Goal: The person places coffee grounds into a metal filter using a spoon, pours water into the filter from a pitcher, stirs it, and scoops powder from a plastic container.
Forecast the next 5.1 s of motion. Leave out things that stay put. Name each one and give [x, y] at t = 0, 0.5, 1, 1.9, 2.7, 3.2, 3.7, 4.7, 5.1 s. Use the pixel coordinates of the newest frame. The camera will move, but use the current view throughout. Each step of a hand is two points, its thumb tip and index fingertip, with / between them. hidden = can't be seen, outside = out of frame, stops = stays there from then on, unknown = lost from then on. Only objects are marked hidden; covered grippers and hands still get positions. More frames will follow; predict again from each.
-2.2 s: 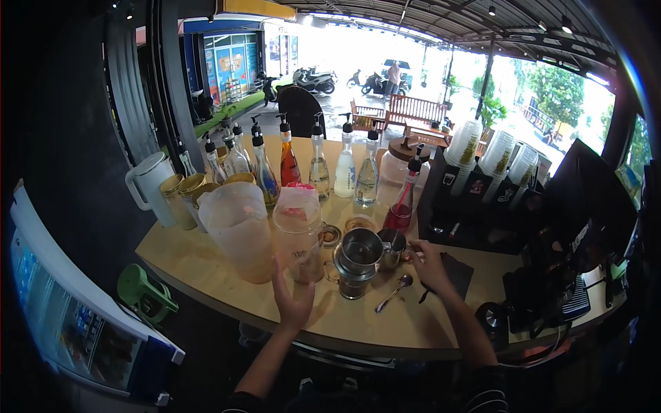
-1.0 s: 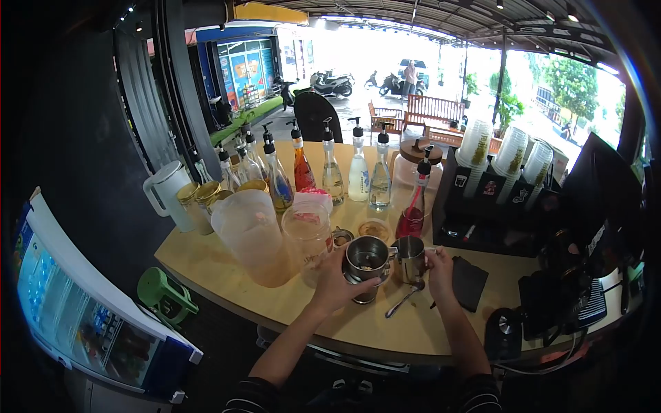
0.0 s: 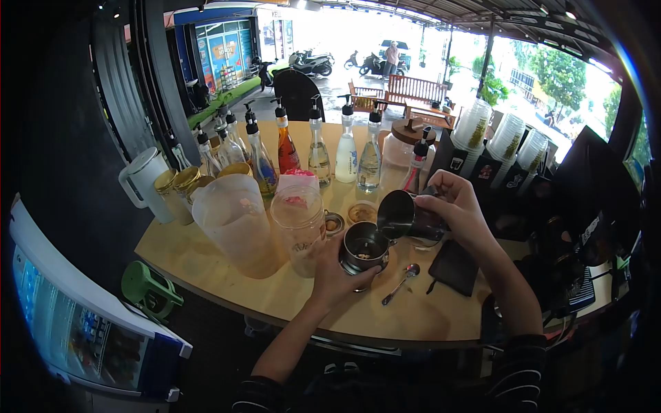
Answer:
small steel pitcher: [410, 217] [411, 219] [417, 218] [409, 226] [398, 232] [398, 232] [398, 232] hidden hidden
metal spoon: [401, 284] [401, 284] [401, 284] [401, 284] [398, 290] [445, 236] [382, 230] [378, 239] [379, 236]
right hand: [415, 199]/[427, 197] [413, 199]/[426, 193] [418, 195]/[432, 194] [424, 211]/[432, 216] [404, 282]/[399, 277] [438, 244]/[437, 243] [393, 222]/[394, 217] [381, 240]/[383, 233] [381, 237]/[382, 229]

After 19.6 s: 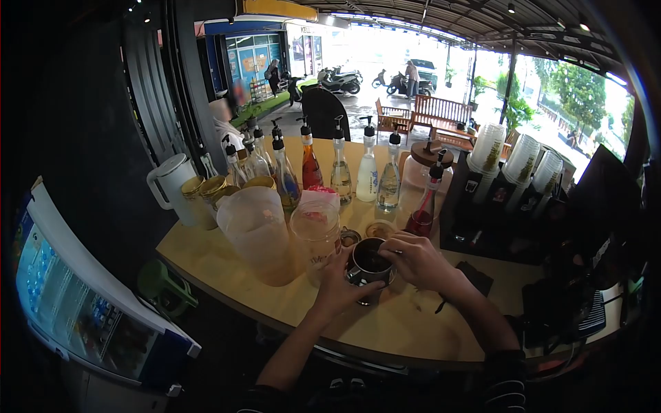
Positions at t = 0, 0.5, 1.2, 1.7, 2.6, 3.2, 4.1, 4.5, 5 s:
metal spoon: [383, 253] [385, 256] [384, 252] [385, 250] [391, 245] [383, 249] [391, 248] [393, 255] [399, 252]
right hand: [385, 254]/[387, 249] [387, 259]/[386, 253] [389, 254]/[384, 250] [389, 253]/[383, 251] [393, 252]/[389, 245] [389, 251]/[383, 245] [394, 252]/[388, 250] [396, 253]/[391, 253] [410, 252]/[402, 252]

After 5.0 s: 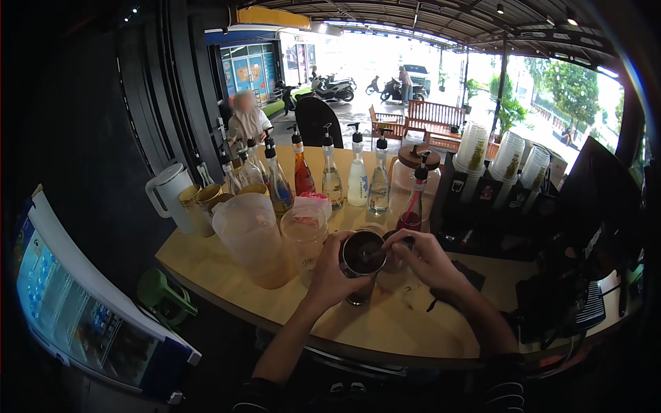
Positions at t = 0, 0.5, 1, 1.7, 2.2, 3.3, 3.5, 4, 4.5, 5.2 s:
metal spoon: [382, 249] [383, 244] [378, 242] [383, 241] [383, 238] [391, 233] [393, 231] [386, 239] [364, 241] [332, 238]
left hand: [373, 273]/[353, 235] [371, 276]/[356, 234] [371, 275]/[354, 234] [374, 276]/[356, 234] [374, 279]/[358, 238] [374, 273]/[352, 234] [372, 272]/[351, 233] [370, 278]/[348, 240] [372, 263]/[366, 244] [334, 246]/[333, 241]
right hand: [393, 249]/[386, 250] [389, 245]/[382, 244] [385, 239]/[381, 236] [386, 243]/[383, 242] [385, 243]/[382, 240] [398, 223]/[391, 226] [408, 216]/[402, 222] [399, 226]/[395, 230] [369, 249]/[373, 241] [417, 250]/[418, 246]

